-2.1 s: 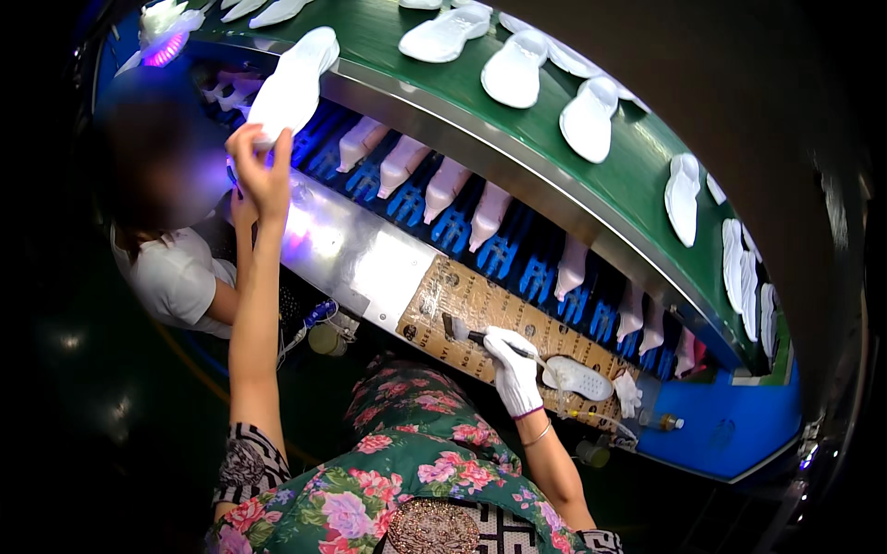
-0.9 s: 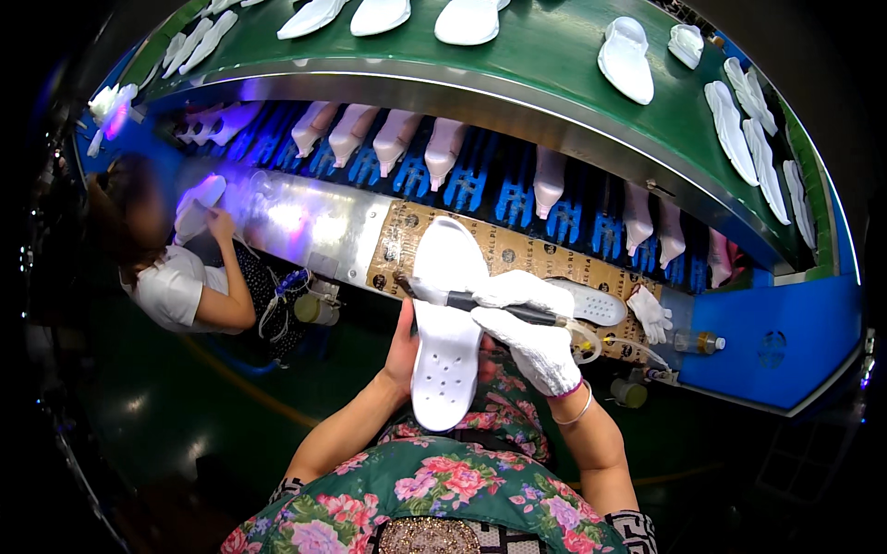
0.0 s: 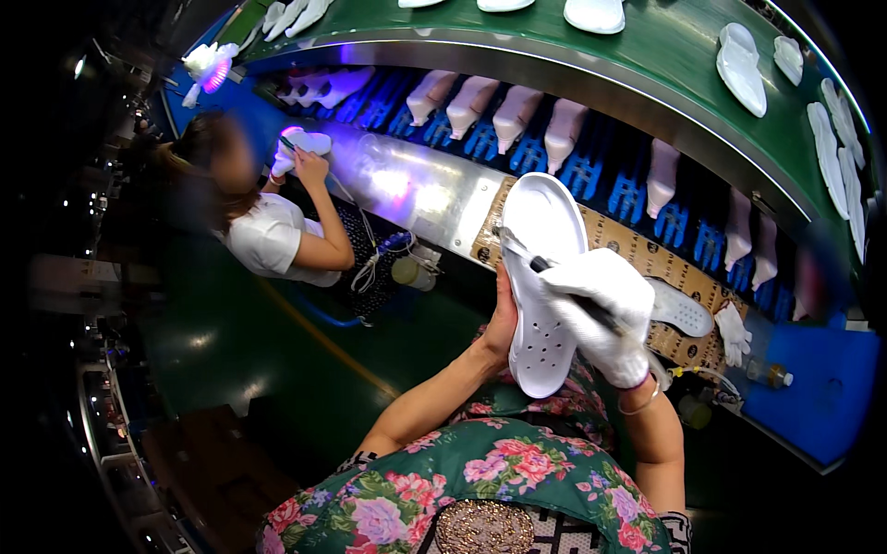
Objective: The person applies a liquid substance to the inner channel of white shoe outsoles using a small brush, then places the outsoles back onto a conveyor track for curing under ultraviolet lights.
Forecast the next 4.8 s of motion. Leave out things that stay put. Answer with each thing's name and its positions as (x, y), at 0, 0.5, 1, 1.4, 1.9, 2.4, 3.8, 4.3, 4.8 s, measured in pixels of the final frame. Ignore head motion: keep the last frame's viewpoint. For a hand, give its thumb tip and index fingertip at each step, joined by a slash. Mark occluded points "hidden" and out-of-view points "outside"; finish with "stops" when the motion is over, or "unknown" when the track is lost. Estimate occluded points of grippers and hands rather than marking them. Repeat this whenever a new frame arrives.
small brush with feed tube: (541, 265) (538, 245) (504, 268) (489, 281) (477, 305) (482, 296) (470, 298) (525, 234) (514, 254)
white shoe outsole: (543, 284) (512, 268) (486, 252) (468, 224) (451, 218) (454, 218) (508, 251) (507, 240) (484, 257)
left hand: (497, 261)/(562, 257) (452, 253)/(538, 240) (425, 244)/(514, 230) (415, 235)/(521, 240) (397, 223)/(491, 220) (389, 215)/(493, 214) (506, 219)/(526, 250) (491, 228)/(523, 226) (441, 235)/(484, 222)
right hand: (553, 298)/(551, 279) (550, 278)/(549, 263) (516, 306)/(505, 288) (505, 316)/(490, 300) (496, 328)/(487, 322) (491, 329)/(482, 314) (486, 321)/(476, 311) (540, 244)/(537, 232) (524, 263)/(523, 252)

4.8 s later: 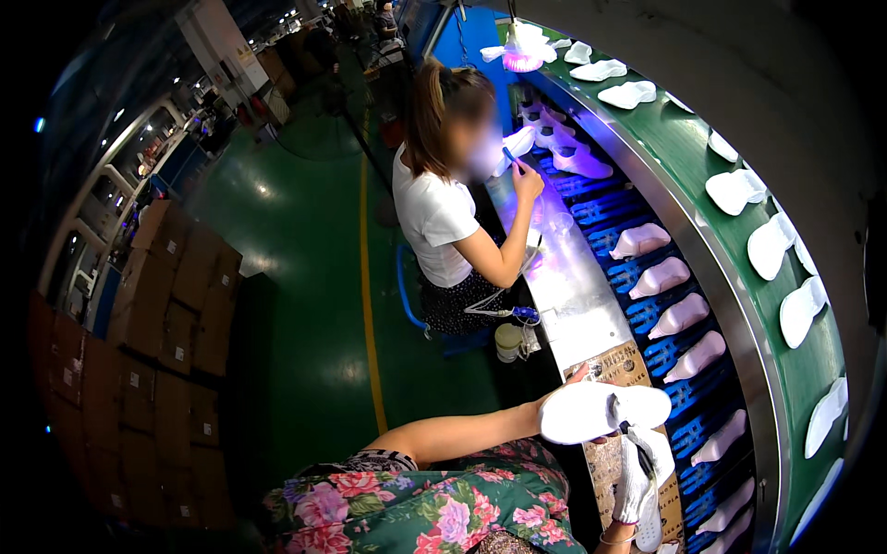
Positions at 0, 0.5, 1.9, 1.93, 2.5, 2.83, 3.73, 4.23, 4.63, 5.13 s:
small brush with feed tube: (626, 429) (641, 430) (638, 413) (633, 412) (633, 412) (634, 421) (592, 432) (601, 419) (613, 416) (595, 424)
white shoe outsole: (604, 411) (620, 412) (639, 396) (637, 392) (630, 374) (646, 379) (646, 366) (649, 360) (656, 374) (659, 390)
left hand: (593, 371)/(625, 389) (595, 386)/(629, 401) (608, 377)/(652, 402) (606, 375)/(651, 400) (603, 353)/(648, 382) (612, 351)/(660, 378) (618, 344)/(665, 368) (621, 315)/(670, 366) (639, 322)/(672, 380) (648, 339)/(674, 386)
right hand: (626, 440)/(633, 433) (642, 441)/(649, 435) (621, 437)/(635, 427) (618, 437)/(631, 428) (619, 438)/(628, 429) (621, 443)/(627, 436) (592, 444)/(601, 439) (588, 442)/(596, 434) (597, 440)/(609, 430) (583, 449)/(592, 439)

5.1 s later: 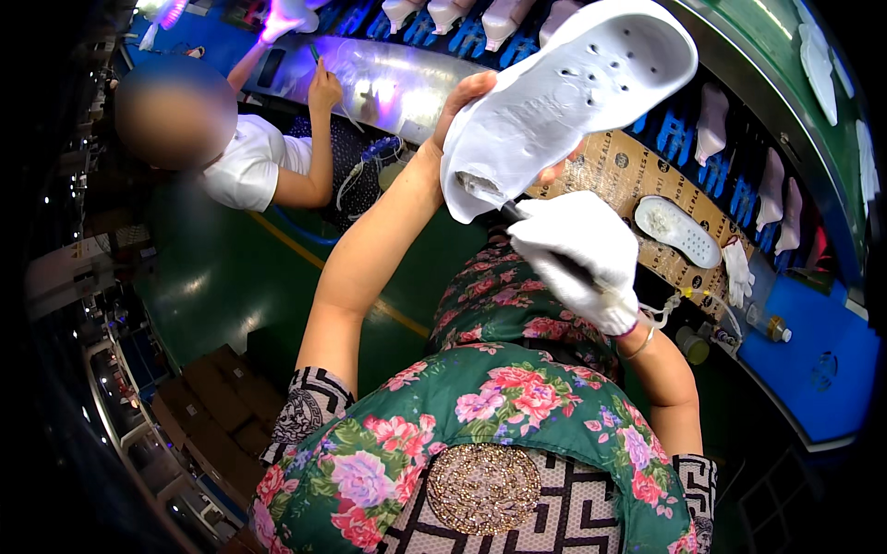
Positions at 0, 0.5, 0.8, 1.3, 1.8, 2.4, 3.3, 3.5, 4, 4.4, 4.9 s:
small brush with feed tube: (510, 212) (498, 219) (499, 214) (485, 232) (561, 105) (612, 148) (542, 150) (541, 152) (539, 147) (553, 133) (515, 138)
white shoe outsole: (557, 108) (570, 117) (554, 97) (502, 67) (507, 130) (347, 32) outside outside outside stops
white shoe outsole: outside outside outside outside outside outside outside outside outside (220, 18) (462, 183)
left hand: (471, 65)/(579, 90) (492, 70)/(587, 104) (463, 60)/(573, 79) (432, 58)/(541, 53) (475, 114)/(535, 117) (318, 72)/(439, 22) outside outside outside (248, 80)/(238, 82) (459, 106)/(483, 105)
right hand: (528, 250)/(519, 236) (517, 261)/(503, 250) (517, 249)/(516, 235) (509, 244)/(506, 228) (579, 130)/(576, 115) (628, 163)/(631, 147) (554, 159)/(559, 147) (553, 159)/(558, 147) (551, 153)/(555, 142) (569, 140)/(573, 126) (537, 159)/(539, 138)

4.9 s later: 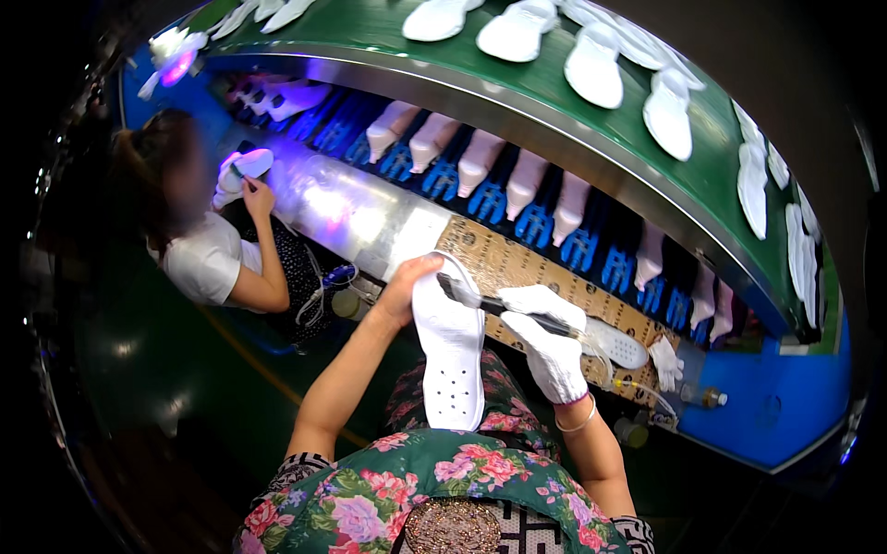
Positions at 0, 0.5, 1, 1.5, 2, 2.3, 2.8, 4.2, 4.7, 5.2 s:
small brush with feed tube: (491, 305) (517, 311) (547, 254) (525, 267) (465, 311) (456, 313) (432, 342) (426, 335) (437, 320) (493, 278)
white shoe outsole: (450, 343) (488, 333) (509, 314) (487, 308) (461, 284) (438, 270) (410, 247) (474, 264) (471, 270) (461, 277)
left hand: (434, 259)/(453, 258) (437, 291)/(518, 311) (449, 278)/(527, 275) (429, 272)/(503, 266) (391, 259)/(479, 254) (370, 254)/(474, 259) (351, 241)/(455, 239) (461, 213)/(495, 254) (485, 232)/(482, 262) (451, 258)/(482, 262)
right hand: (507, 321)/(510, 305) (531, 331)/(535, 315) (546, 292)/(550, 275) (526, 303)/(527, 284) (475, 347)/(469, 333) (466, 348)/(460, 336) (453, 359)/(449, 349) (436, 368)/(424, 356) (445, 354)/(435, 344) (499, 299)/(500, 283)

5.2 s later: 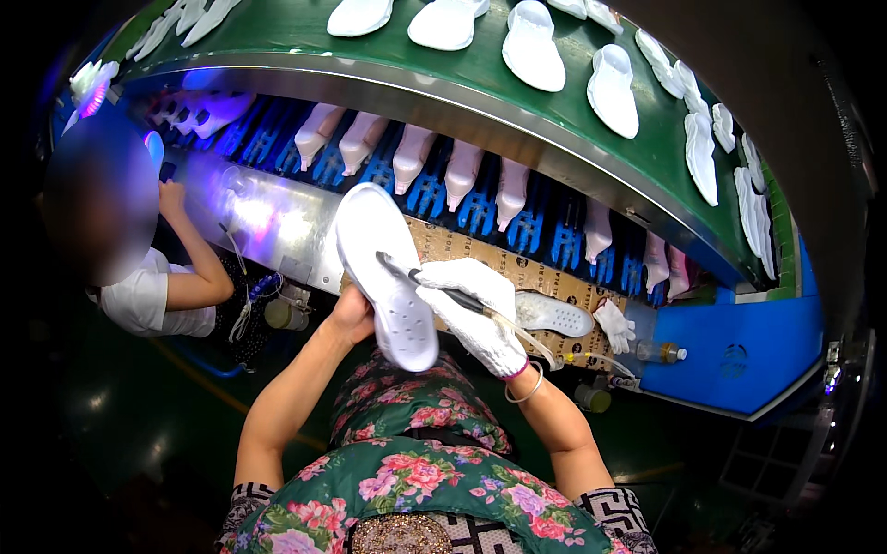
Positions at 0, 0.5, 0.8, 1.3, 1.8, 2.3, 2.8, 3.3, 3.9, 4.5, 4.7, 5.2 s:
small brush with feed tube: (417, 276) (403, 306) (410, 293) (433, 235) (418, 256) (373, 298) (383, 292) (361, 322) (350, 333) (335, 361) (344, 337) (334, 346)
white shoe outsole: (385, 277) (385, 297) (393, 280) (418, 282) (408, 274) (377, 251) (358, 236) (362, 224) (383, 233) (404, 256) (399, 267) (388, 242)
left hand: (373, 258)/(407, 256) (329, 282)/(381, 269) (343, 287)/(395, 265) (362, 287)/(425, 268) (354, 283)/(421, 259) (315, 269)/(398, 228) (298, 251)/(389, 210) (296, 225)/(393, 211) (308, 205)/(403, 211) (339, 217)/(418, 238) (337, 223)/(412, 248) (318, 212)/(405, 221)
right hand: (427, 297)/(426, 280) (414, 327)/(411, 316) (422, 317)/(419, 304) (440, 273)/(436, 260) (425, 293)/(426, 277) (391, 328)/(389, 314) (394, 328)/(388, 313) (383, 348)/(371, 338) (372, 365)/(357, 355) (363, 386)/(342, 379) (364, 371)/(348, 360) (357, 361)/(350, 350)

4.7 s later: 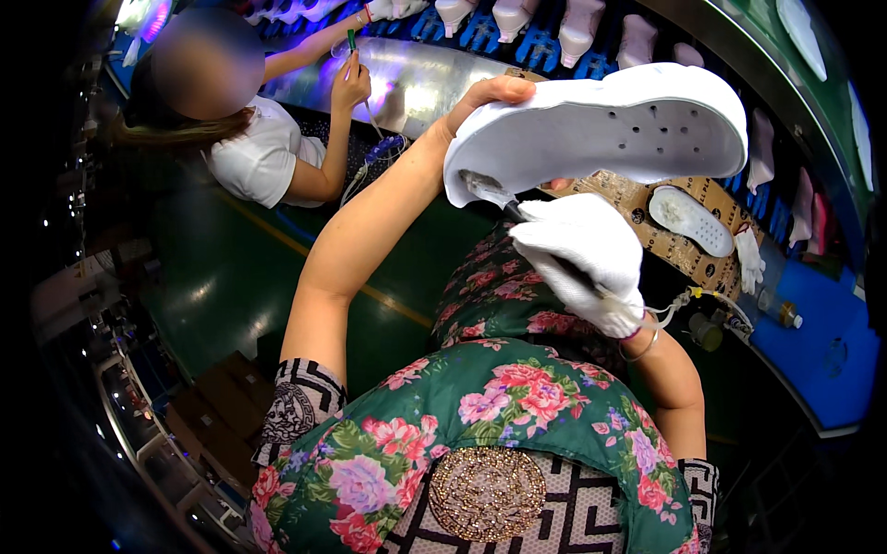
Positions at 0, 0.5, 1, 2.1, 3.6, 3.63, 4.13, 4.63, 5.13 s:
small brush with feed tube: (514, 211) (498, 220) (586, 107) (570, 154) (620, 131) (627, 130) (603, 179) (628, 133) (586, 147)
white shoe outsole: (592, 134) (577, 104) (535, 137) outside outside outside outside hidden hidden
white shoe outsole: outside outside outside outside (304, 119) (328, 129) (552, 204) (577, 172) (566, 176)
left hand: (517, 71)/(602, 117) (492, 57)/(593, 86) (489, 107)/(558, 118) outside (224, 125)/(224, 107) (236, 114)/(240, 95) (510, 149)/(563, 158) (483, 131)/(611, 137) (488, 142)/(572, 133)
right hand: (528, 254)/(519, 239) (523, 241)/(518, 227) (600, 141)/(599, 122) (587, 165)/(589, 150) (643, 147)/(644, 128) (650, 148)/(652, 129) (616, 210)/(625, 188) (637, 178)/(652, 154) (602, 184)/(607, 161)

